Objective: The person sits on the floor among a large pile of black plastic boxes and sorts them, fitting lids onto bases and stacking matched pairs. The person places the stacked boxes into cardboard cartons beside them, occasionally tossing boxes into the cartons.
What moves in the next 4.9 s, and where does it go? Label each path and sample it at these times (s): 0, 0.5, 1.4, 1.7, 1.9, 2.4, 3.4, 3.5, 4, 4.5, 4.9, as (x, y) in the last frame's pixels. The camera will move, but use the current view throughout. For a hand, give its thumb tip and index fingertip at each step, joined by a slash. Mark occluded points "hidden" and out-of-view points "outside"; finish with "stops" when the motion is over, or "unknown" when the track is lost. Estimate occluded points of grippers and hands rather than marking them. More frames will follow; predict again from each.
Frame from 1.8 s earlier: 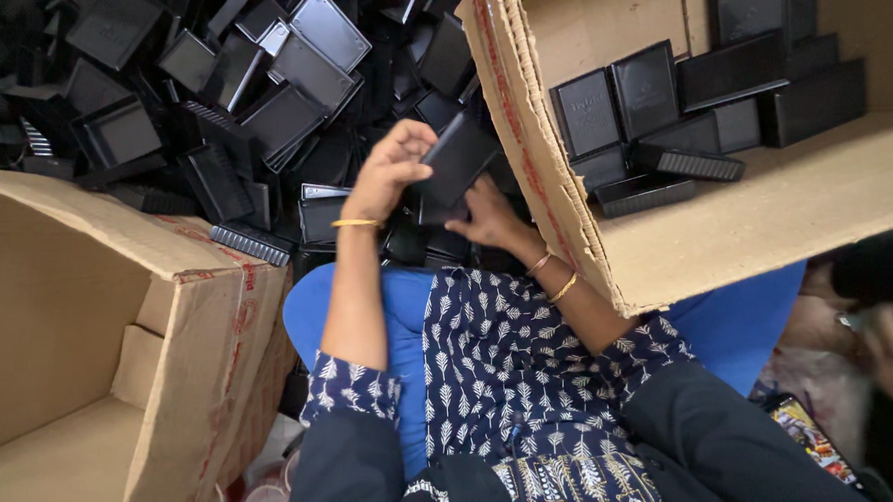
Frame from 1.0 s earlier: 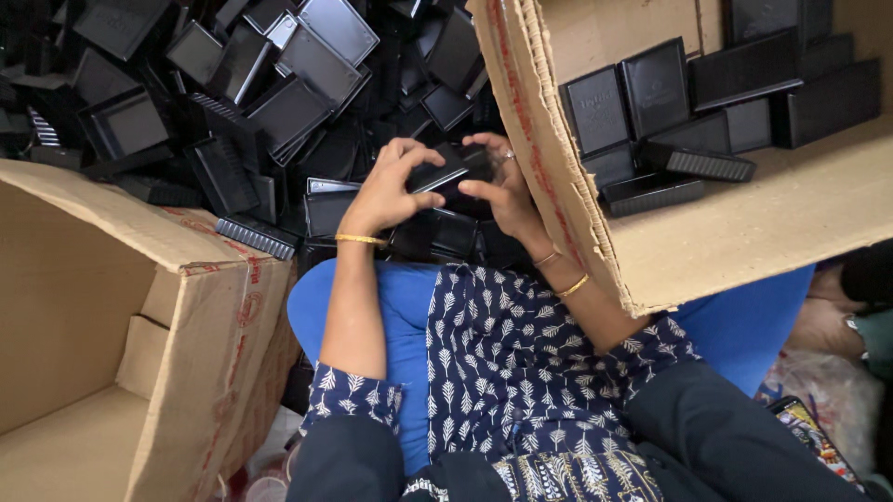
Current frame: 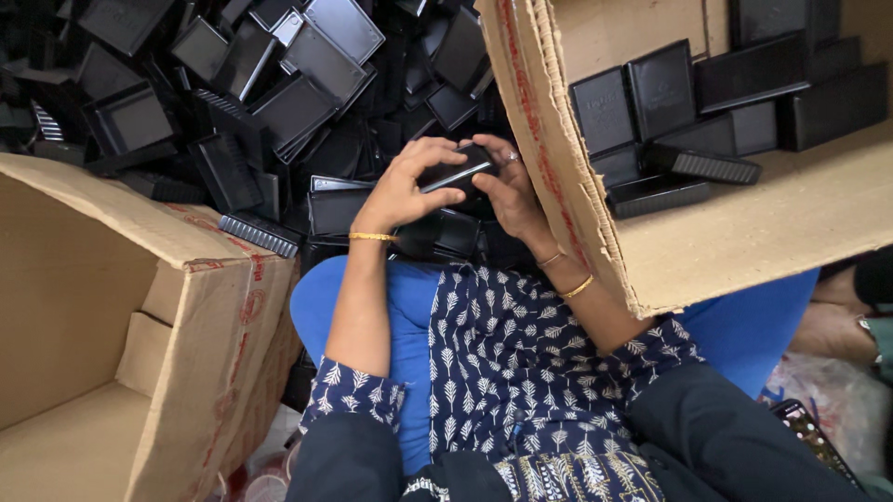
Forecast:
black plastic box: (455, 172) (460, 173) (469, 156) (462, 157) (451, 157) (493, 160) (599, 167) stops
shallow black plastic lid: (290, 113) (290, 113) (290, 113) (290, 113) (290, 113) (290, 113) (306, 131) (317, 135) stops
left hand: (459, 200)/(459, 160) (472, 199)/(466, 155) (451, 163)/(442, 127) (433, 154)/(420, 131) (419, 150)/(405, 127) unknown
right hand: (475, 181)/(476, 140) (479, 171)/(474, 144) (500, 149)/(460, 155) (487, 157)/(472, 147) (470, 166)/(465, 148) (475, 255)/(457, 230) (459, 203)/(472, 190) (463, 196)/(478, 185) (471, 194)/(487, 162) (464, 198)/(479, 141) (472, 186)/(490, 125)

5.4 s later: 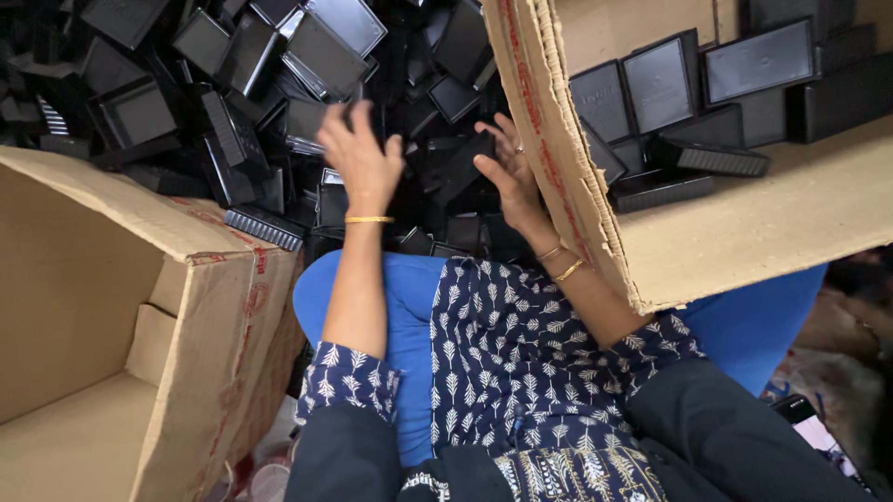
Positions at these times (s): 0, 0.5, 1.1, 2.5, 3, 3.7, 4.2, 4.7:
black plastic box: (466, 167) hidden hidden (464, 177) (468, 185) (456, 208) (613, 177) outside
left hand: (400, 142)/(374, 109) (474, 188)/(471, 178) (463, 225)/(471, 191) (468, 220)/(451, 165) (469, 225)/(459, 170) (338, 167)/(363, 148) (347, 142)/(332, 137) (366, 105)/(350, 93)
right hand: (480, 161)/(497, 116) (479, 156)/(496, 118) (491, 254)/(484, 210) (488, 199)/(495, 146) (493, 184)/(499, 149) (505, 188)/(488, 164) (477, 234)/(476, 199) (515, 230)/(516, 199)

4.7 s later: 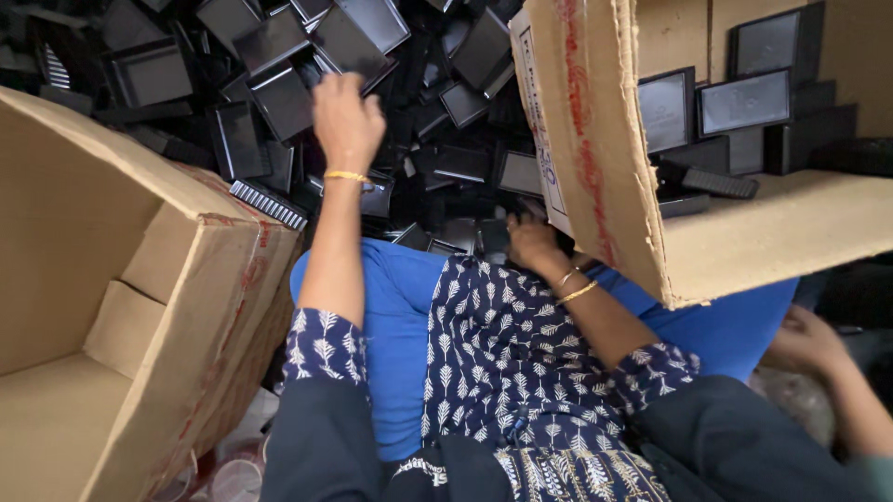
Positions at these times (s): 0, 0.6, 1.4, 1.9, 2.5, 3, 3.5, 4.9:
black plastic box: hidden hidden (421, 169) (454, 202) (408, 160) (388, 162) (402, 163) (469, 194)
left hand: (378, 101)/(365, 87) (461, 158)/(462, 119) (438, 187)/(437, 126) (465, 208)/(465, 160) (406, 141)/(388, 114) (346, 129)/(387, 134) (361, 125)/(406, 133) (492, 172)/(484, 144)
right hand: (505, 241)/(508, 211) (492, 254)/(497, 230) (479, 206)/(472, 189) (480, 191)/(476, 171) (443, 230)/(445, 199) (499, 230)/(502, 195) (492, 230)/(497, 209) (493, 193)/(495, 154)

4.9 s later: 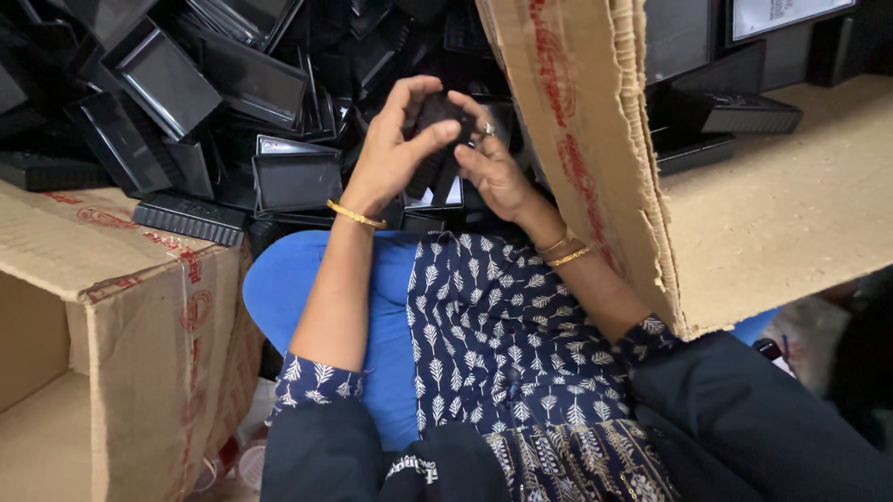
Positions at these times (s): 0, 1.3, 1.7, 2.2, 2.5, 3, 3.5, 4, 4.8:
black plastic box: (435, 139) (435, 117) (386, 51) outside stops
left hand: (452, 126)/(437, 87) (423, 133)/(408, 99) (409, 85)/outside (403, 106)/(378, 67) (408, 141)/(401, 97) (398, 136)/(416, 79) (407, 132)/(401, 72) (445, 158)/(437, 95) (448, 146)/(446, 98)
right hand: (458, 149)/(455, 94) (455, 135)/(459, 104) (477, 183)/(466, 131) (459, 148)/(464, 128) (437, 162)/(471, 141) (453, 158)/(471, 109) (456, 160)/(477, 97) (452, 162)/(459, 91) (453, 156)/(457, 89)

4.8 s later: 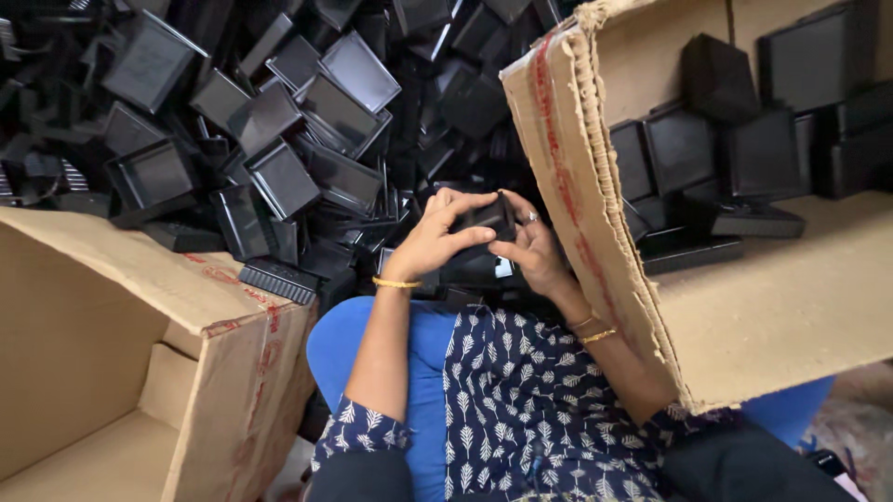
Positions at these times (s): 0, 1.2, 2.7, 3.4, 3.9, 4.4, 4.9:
black plastic box: (483, 223) (479, 331) hidden hidden hidden hidden hidden
black plastic box with ribbed edge: hidden hidden (455, 149) (458, 146) (464, 190) (509, 215) (519, 221)
left hand: (490, 239)/(491, 200) (384, 247)/(410, 197) (461, 218)/(455, 203) (454, 150)/(466, 110) (469, 217)/(451, 174) (489, 230)/(481, 193) (521, 247)/(505, 197)
right hand: (495, 247)/(501, 192) (550, 321)/(563, 310) (529, 225)/(518, 206) (551, 239)/(559, 237) (541, 248)/(538, 237) (532, 210)/(527, 178) (533, 218)/(531, 183)

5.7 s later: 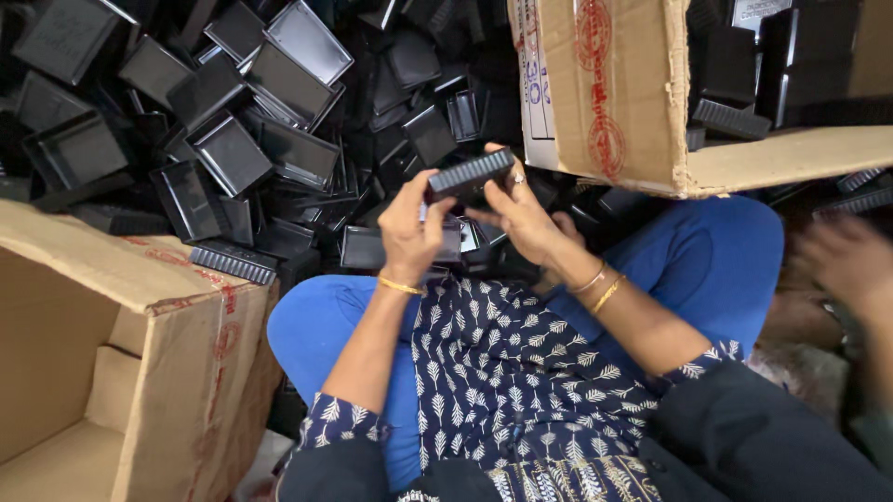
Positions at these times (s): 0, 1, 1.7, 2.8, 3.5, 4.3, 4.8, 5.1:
black plastic box: hidden hidden (426, 198) (439, 187) (440, 194) (427, 187) outside hidden
left hand: (446, 201)/(435, 170) (426, 160)/(412, 150) (422, 204)/(409, 182) (430, 208)/(424, 168) (426, 209)/(434, 172) (413, 189)/(405, 162) (387, 155)/(371, 138) (418, 219)/(406, 180)
right hand: (495, 183)/(493, 152) (514, 233)/(500, 206) (471, 237)/(484, 189) (444, 221)/(459, 162) (450, 208)/(458, 149) (459, 188)/(451, 165) (676, 189)/(739, 156) (439, 258)/(436, 222)

